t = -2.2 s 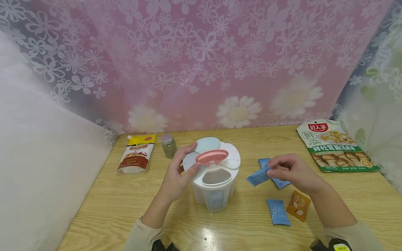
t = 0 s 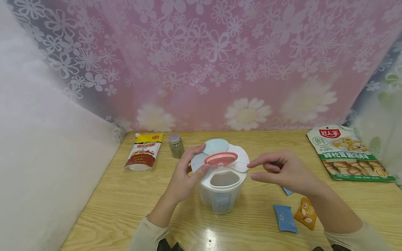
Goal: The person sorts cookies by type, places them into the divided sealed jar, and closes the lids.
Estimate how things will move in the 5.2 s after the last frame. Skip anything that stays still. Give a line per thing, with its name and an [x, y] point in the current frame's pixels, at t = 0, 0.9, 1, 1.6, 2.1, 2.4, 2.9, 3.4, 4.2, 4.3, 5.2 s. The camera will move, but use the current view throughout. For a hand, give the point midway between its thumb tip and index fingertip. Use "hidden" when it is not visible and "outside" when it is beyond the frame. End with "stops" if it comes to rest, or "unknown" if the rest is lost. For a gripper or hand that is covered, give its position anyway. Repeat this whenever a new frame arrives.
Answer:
blue cookie packet: [285, 219] [285, 219] [285, 219] [285, 219] [285, 219] [285, 219] [286, 221] [276, 208] [266, 188] [260, 180] [223, 178]
right hand: [256, 171] [280, 183] [281, 185] [286, 202] [284, 207] [283, 210] [284, 207] [286, 201] [280, 175] [277, 170] [235, 172]

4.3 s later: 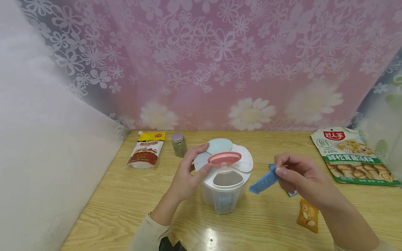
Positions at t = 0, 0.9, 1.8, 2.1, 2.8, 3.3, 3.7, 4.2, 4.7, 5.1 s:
blue cookie packet: [264, 181] [227, 178] hidden hidden hidden hidden hidden hidden hidden hidden
right hand: [281, 171] [239, 172] [254, 172] [261, 172] [272, 173] [275, 172] [278, 173] stops

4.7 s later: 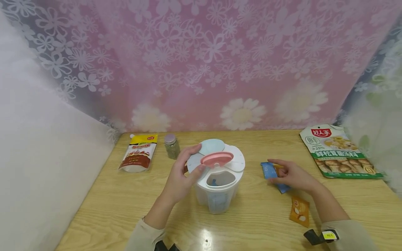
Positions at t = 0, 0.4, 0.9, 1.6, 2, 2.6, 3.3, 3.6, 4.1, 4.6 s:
blue cookie packet: [269, 170] [269, 170] [269, 171] [260, 168] [260, 166] [263, 168] [238, 171] [229, 169] [225, 175] hidden
right hand: [271, 169] [271, 171] [275, 178] [269, 174] [269, 171] [274, 175] [247, 168] [238, 167] [234, 175] [239, 174]

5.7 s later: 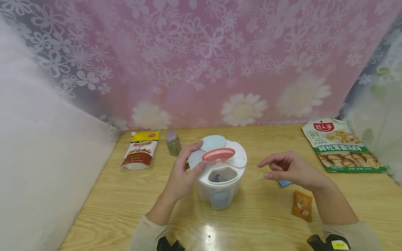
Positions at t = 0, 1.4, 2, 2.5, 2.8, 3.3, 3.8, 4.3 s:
blue cookie packet: [285, 181] [285, 179] [285, 178] [282, 172] [278, 172] [280, 172] [265, 164] [244, 163]
right hand: [267, 170] [288, 177] [288, 178] [285, 172] [281, 172] [277, 177] [272, 167] [252, 166]

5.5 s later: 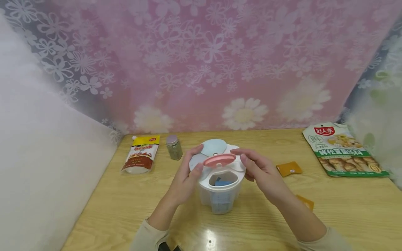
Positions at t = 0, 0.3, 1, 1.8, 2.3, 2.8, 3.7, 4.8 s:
left hand: [208, 155] [207, 155] [212, 161] [212, 165] [212, 164] [205, 155] [217, 167] [216, 161]
right hand: [240, 156] [239, 156] [236, 163] [237, 166] [238, 163] [249, 163] [244, 167] [243, 169]

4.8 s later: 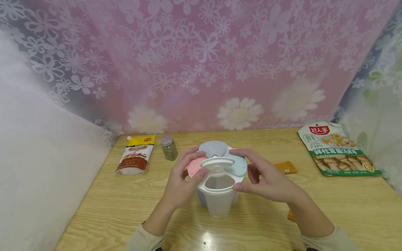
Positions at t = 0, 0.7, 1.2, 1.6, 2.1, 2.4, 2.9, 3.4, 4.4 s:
right hand: [237, 169] [252, 164] [270, 163] [279, 160] [287, 167] [290, 167] [290, 168] stops

